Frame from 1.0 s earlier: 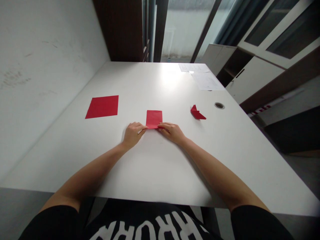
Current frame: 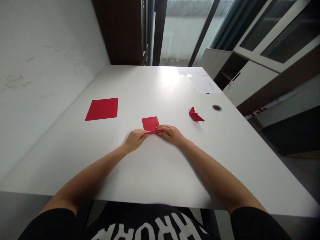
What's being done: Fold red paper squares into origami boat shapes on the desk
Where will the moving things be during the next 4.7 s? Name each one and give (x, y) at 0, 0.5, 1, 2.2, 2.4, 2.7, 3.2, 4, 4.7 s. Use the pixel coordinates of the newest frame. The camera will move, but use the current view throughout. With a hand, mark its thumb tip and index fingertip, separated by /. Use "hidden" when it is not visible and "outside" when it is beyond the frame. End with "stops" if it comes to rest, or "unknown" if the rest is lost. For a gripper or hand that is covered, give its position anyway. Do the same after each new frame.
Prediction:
folded red paper sheet: (151, 125) (152, 129) stops
left hand: (149, 134)/(151, 135) (149, 133)/(145, 141) (149, 137)/(146, 143) (149, 139)/(150, 139) (149, 139)/(150, 139) (151, 140)/(156, 140) (151, 152)/(156, 140) (152, 152)/(155, 139) (148, 150)/(152, 140)
right hand: (160, 133)/(155, 132) (159, 129)/(159, 132) (159, 128)/(160, 133) (158, 128)/(161, 131) (158, 128)/(161, 130) (158, 128)/(161, 130) (158, 128)/(160, 130) (158, 134)/(163, 131) (163, 130)/(166, 129)

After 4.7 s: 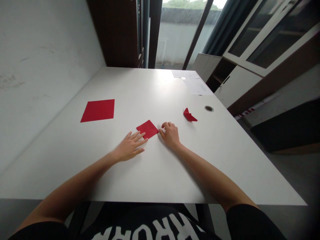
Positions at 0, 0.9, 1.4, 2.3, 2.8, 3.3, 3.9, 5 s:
folded red paper sheet: (148, 129) (147, 129) (148, 130) (149, 129) (149, 129) (149, 129) (147, 132) (155, 128)
left hand: (144, 149)/(148, 140) (145, 147)/(149, 139) (142, 141)/(145, 137) (149, 150)/(152, 139) (152, 151)/(155, 140) (152, 150)/(154, 140) (148, 151)/(154, 142) (148, 146)/(150, 133)
right hand: (159, 130)/(161, 128) (153, 133)/(157, 131) (159, 136)/(153, 132) (161, 138)/(155, 135) (163, 135)/(157, 133) (161, 133)/(156, 126) (153, 133)/(147, 125) (161, 146)/(153, 137)

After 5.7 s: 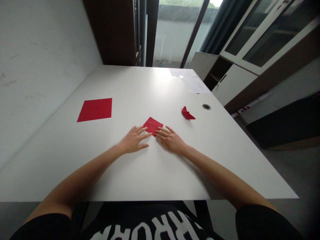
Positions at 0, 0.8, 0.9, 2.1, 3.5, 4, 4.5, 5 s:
right hand: (160, 139)/(155, 134) (163, 135)/(157, 132) (163, 135)/(157, 131) (163, 134)/(157, 131) (164, 131)/(159, 129) (162, 134)/(157, 132) (162, 132)/(156, 128) (161, 134)/(155, 130)

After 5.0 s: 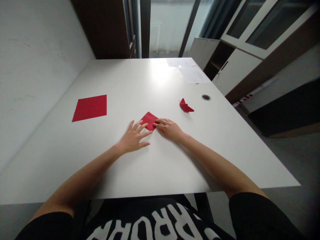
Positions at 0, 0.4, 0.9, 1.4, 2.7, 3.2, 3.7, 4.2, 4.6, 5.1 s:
left hand: (149, 143)/(153, 132) (142, 135)/(145, 127) (140, 129)/(140, 122) (142, 133)/(145, 126) (142, 132)/(143, 131) (140, 129)/(138, 132) (139, 126)/(135, 131) (139, 124)/(134, 130) (140, 125)/(135, 133) (138, 127)/(135, 132)
right hand: (159, 129)/(152, 125) (159, 129)/(152, 125) (159, 127)/(155, 121) (156, 124)/(158, 120) (151, 128)/(148, 128) (150, 127)/(151, 128) (150, 125)/(152, 128) (151, 124)/(152, 126) stops

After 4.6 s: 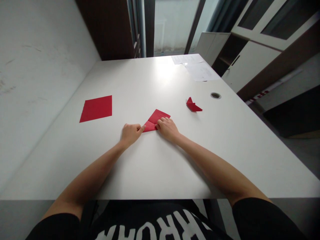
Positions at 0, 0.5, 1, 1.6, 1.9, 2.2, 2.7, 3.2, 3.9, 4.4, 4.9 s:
left hand: (145, 126)/(140, 133) (143, 127)/(140, 132) (144, 128)/(139, 132) (152, 142)/(153, 129) stops
right hand: (156, 125)/(158, 127) (157, 124)/(159, 125) (158, 124)/(160, 125) (158, 124)/(160, 125) (161, 126)/(164, 127) (163, 126)/(164, 127) (167, 126)/(163, 126) (157, 127)/(161, 125) (163, 127)/(165, 126) (159, 127)/(162, 125) (159, 127)/(162, 125)

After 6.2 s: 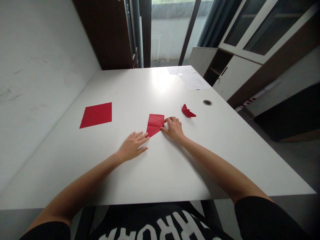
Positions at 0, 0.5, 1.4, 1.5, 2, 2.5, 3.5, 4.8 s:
folded red paper sheet: (155, 124) (154, 123) (154, 125) (154, 125) (154, 125) (155, 122) (148, 138) (148, 129)
left hand: (147, 147)/(151, 138) (151, 145)/(153, 136) (147, 139)/(150, 133) (148, 137)/(149, 133) (146, 134)/(146, 135) (149, 133)/(147, 131) (149, 122)/(150, 122) (142, 133)/(139, 139)
right hand: (162, 127)/(164, 123) (154, 131)/(158, 128) (163, 129)/(158, 125) (162, 131)/(158, 125) (160, 132)/(155, 129) (157, 131)/(156, 129) (157, 135)/(152, 134) (152, 133)/(154, 136)

